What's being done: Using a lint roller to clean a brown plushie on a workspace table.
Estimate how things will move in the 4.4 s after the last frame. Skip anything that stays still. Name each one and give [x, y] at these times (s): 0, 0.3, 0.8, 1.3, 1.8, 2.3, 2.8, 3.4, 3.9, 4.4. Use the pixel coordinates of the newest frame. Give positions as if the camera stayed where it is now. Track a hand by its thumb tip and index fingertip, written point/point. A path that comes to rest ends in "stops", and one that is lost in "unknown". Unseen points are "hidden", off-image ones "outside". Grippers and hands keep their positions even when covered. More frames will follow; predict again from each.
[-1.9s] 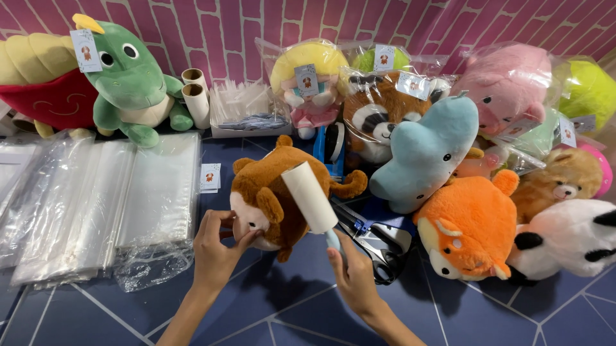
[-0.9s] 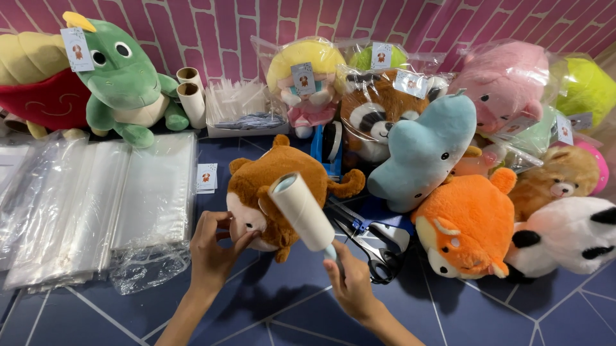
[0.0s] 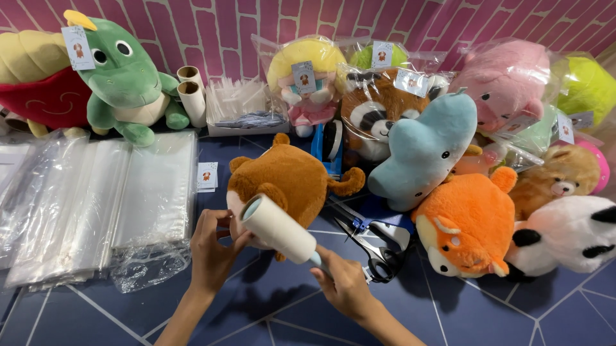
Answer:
brown monkey plushie: [276, 195] [275, 196] [261, 193] [262, 186] [262, 186] [263, 183] [266, 184] [271, 176] [270, 173] [271, 170]
lint roller with light blue handle: [285, 233] [313, 203] [311, 208] [313, 200] [317, 199] [327, 190] [279, 227] [297, 210] [311, 196] [296, 218]
left hand: [252, 231]/[231, 218] [256, 230]/[232, 218] [227, 209]/[217, 214] [242, 220]/[222, 195] [242, 221]/[228, 207] [235, 218]/[222, 202] [231, 216]/[219, 198] [239, 210]/[226, 191] [234, 203]/[225, 185] [234, 203]/[226, 186]
right hand: [314, 271]/[314, 247] [332, 251]/[331, 229] [332, 254]/[327, 235] [329, 245]/[327, 227] [330, 247]/[328, 229] [336, 235]/[331, 220] [309, 261]/[305, 244] [319, 249]/[313, 236] [325, 234]/[321, 223] [321, 249]/[317, 235]

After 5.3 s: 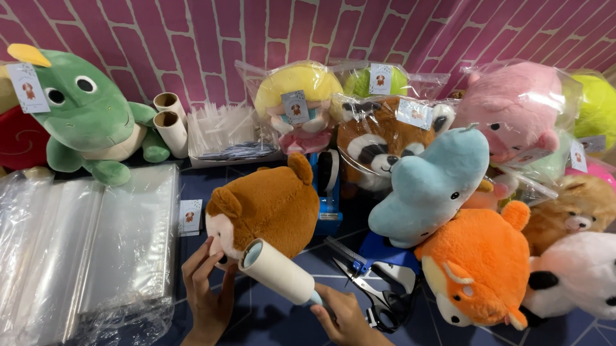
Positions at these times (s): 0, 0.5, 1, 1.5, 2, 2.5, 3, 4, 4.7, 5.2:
brown monkey plushie: [263, 214] [262, 216] [263, 214] [262, 211] [262, 211] [262, 209] [259, 210] [254, 231] stops
lint roller with light blue handle: [282, 275] [294, 264] [290, 272] [298, 268] [314, 247] [321, 235] [315, 235] [292, 266] [308, 254] [319, 244]
left hand: [233, 264]/[219, 253] [233, 263]/[220, 255] [232, 262]/[220, 251] [236, 266]/[211, 258] [238, 265]/[220, 254] [237, 265]/[221, 254] [238, 260]/[228, 247] [230, 277]/[222, 271] [238, 285]/[231, 277] [239, 284]/[232, 277]
right hand: [314, 306]/[306, 286] [321, 300]/[315, 281] [321, 303]/[313, 282] [325, 303]/[318, 284] [333, 290]/[328, 272] [336, 281]/[329, 263] [331, 281]/[327, 263] [318, 318]/[309, 296] [330, 304]/[320, 281] [337, 294]/[329, 272]

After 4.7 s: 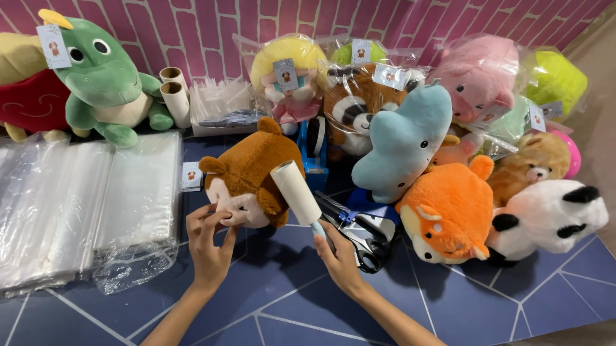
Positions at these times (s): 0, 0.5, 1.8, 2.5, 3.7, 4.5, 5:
lint roller with light blue handle: [298, 197] [308, 190] [304, 197] [278, 233] [298, 207] [299, 203] [288, 213]
right hand: [317, 236]/[310, 223] [324, 229]/[317, 217] [322, 237]/[314, 236] [308, 261]/[305, 251] [319, 242]/[319, 232] [319, 240]/[320, 228] [313, 244]/[315, 231]

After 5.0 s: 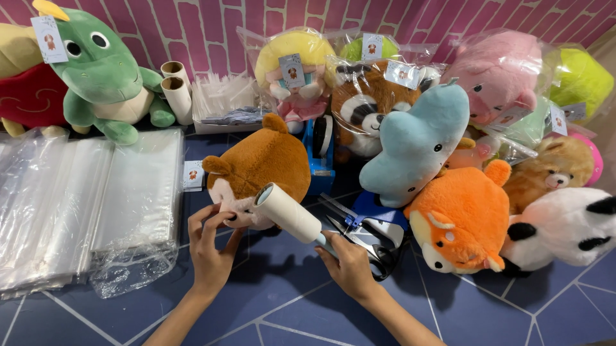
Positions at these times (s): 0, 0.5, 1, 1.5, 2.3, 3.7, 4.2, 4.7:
lint roller with light blue handle: [293, 216] [289, 222] [276, 237] [281, 230] [316, 203] [303, 216] [286, 231] [284, 232]
left hand: [240, 227]/[231, 215] [239, 226]/[230, 212] [233, 226]/[229, 212] [229, 224]/[226, 214] [218, 218]/[211, 205] [212, 213]/[207, 204] stops
right hand: [318, 248]/[320, 236] [315, 255]/[317, 243] [308, 263]/[309, 250] [311, 260]/[312, 247] [334, 247]/[331, 237] [327, 252]/[325, 244] [316, 263]/[313, 251] [315, 263]/[311, 253]

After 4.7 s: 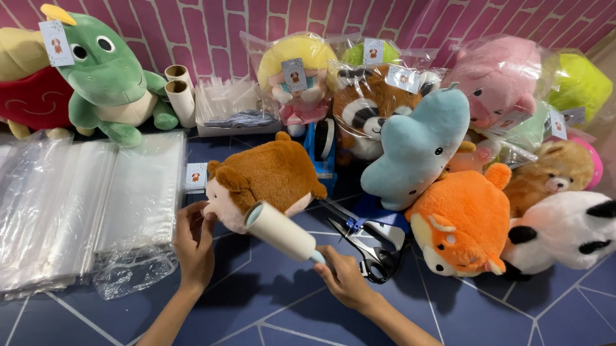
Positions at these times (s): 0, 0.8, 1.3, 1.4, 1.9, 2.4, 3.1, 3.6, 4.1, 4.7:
lint roller with light blue handle: [286, 235] [334, 191] [326, 198] [335, 191] [336, 189] [329, 192] [322, 195] [318, 199] [329, 192] [316, 198]
left hand: [211, 214]/[207, 204] [216, 217]/[209, 203] [220, 216]/[214, 205] [221, 217]/[215, 206] [221, 220]/[219, 210] [224, 222]/[229, 215] [226, 223]/[231, 218] [226, 222]/[230, 216] stops
right hand: [317, 265]/[313, 255] [343, 234]/[329, 235] [339, 241]/[327, 237] [342, 234]/[330, 232] [343, 232]/[331, 231] [339, 235]/[327, 233] [333, 237]/[325, 236] [335, 238]/[325, 238] [338, 232]/[328, 234] [330, 241]/[321, 241]

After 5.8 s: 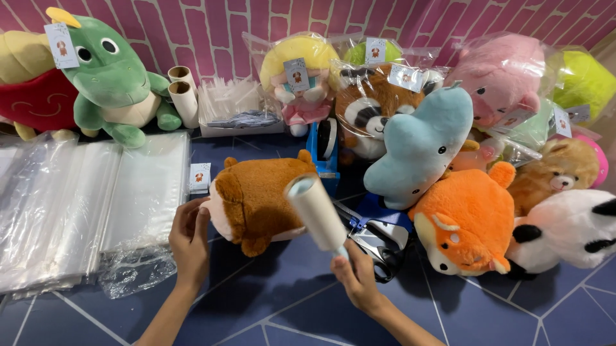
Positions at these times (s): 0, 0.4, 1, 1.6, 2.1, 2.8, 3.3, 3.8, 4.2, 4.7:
lint roller with light blue handle: [320, 217] [308, 219] [314, 211] [301, 220] [314, 203] [289, 226] [317, 199] [327, 191] [309, 206] [289, 226]
left hand: [204, 209]/[210, 203] [208, 211]/[212, 205] [207, 211]/[211, 208] [211, 213]/[213, 212] [206, 212]/[209, 205] [218, 215]/[220, 205] [209, 211]/[210, 203] [215, 212]/[211, 206] [217, 216]/[204, 199] [225, 223]/[215, 198]
right hand: [340, 258]/[331, 258] [330, 259]/[325, 255] [332, 254]/[329, 247] [322, 261]/[319, 253] [329, 249]/[321, 241] [319, 262]/[316, 245] [330, 245]/[325, 235] [339, 236]/[330, 229] [332, 250]/[325, 240] [321, 262]/[316, 249]

